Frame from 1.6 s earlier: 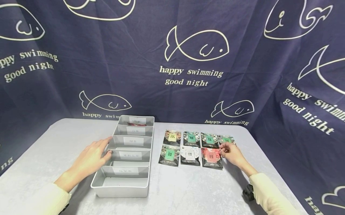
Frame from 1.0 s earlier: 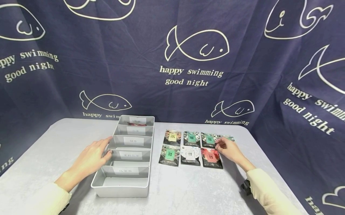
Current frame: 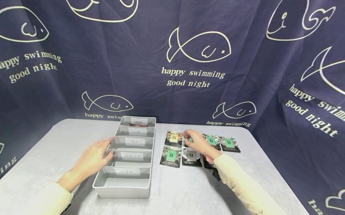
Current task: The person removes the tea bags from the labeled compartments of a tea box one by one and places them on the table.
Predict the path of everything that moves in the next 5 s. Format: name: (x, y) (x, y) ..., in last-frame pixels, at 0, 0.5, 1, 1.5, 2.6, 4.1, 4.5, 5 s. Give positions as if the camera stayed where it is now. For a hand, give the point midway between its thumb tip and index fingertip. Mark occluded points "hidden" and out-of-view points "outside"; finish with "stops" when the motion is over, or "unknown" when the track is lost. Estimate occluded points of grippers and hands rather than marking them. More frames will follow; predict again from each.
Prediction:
red tea bag: hidden hidden hidden hidden (142, 125) (144, 115) (148, 113) (163, 122)
right hand: (186, 139) (170, 132) (156, 126) (148, 126) (147, 127) (155, 109) (159, 106) (175, 115)

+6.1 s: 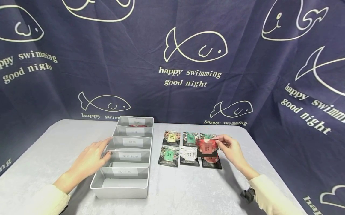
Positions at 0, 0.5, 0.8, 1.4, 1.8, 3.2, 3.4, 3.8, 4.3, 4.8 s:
red tea bag: (207, 148) (225, 154) (231, 156) (234, 158) (233, 158) stops
right hand: (219, 141) (238, 148) (243, 150) (246, 151) (243, 150) (230, 146) (223, 145) (210, 144) (193, 141) (176, 136)

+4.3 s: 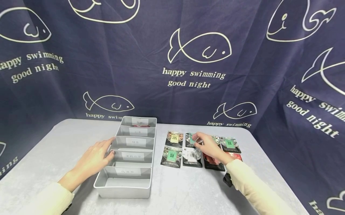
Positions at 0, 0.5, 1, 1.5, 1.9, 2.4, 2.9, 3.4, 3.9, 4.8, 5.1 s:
red tea bag: hidden hidden hidden hidden hidden hidden (143, 125) (144, 125) (143, 125) (146, 121) (148, 116)
right hand: (196, 142) (179, 137) (164, 131) (154, 126) (151, 126) (149, 128) (149, 129) (150, 127) (151, 125) (155, 117) (158, 112)

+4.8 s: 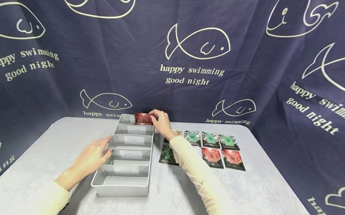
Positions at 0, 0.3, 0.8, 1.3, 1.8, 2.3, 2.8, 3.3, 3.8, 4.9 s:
red tea bag: (143, 119) (146, 114) (152, 113) (163, 121) (173, 135) (171, 153) (168, 170) (167, 173) (167, 175) (168, 178)
right hand: (153, 115) (155, 110) (162, 109) (174, 116) (183, 130) (181, 148) (178, 163) (177, 167) (177, 169) (177, 163)

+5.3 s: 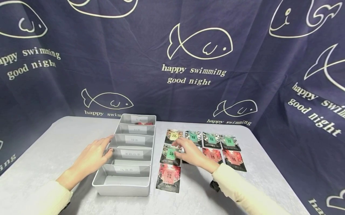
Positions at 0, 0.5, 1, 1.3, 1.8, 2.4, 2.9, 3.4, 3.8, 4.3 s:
red tea bag: (144, 124) (144, 124) (144, 124) (144, 124) (144, 124) (144, 124) (144, 123) (144, 119) (144, 114) (155, 118)
right hand: (176, 150) (166, 138) (161, 127) (158, 123) (153, 124) (153, 125) (153, 122) (155, 115) (156, 109) (169, 113)

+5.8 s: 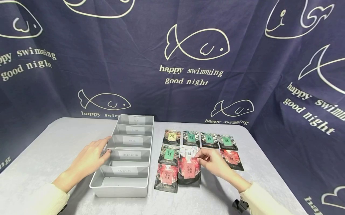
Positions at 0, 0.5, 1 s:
red tea bag: (189, 170) (190, 178) (191, 179)

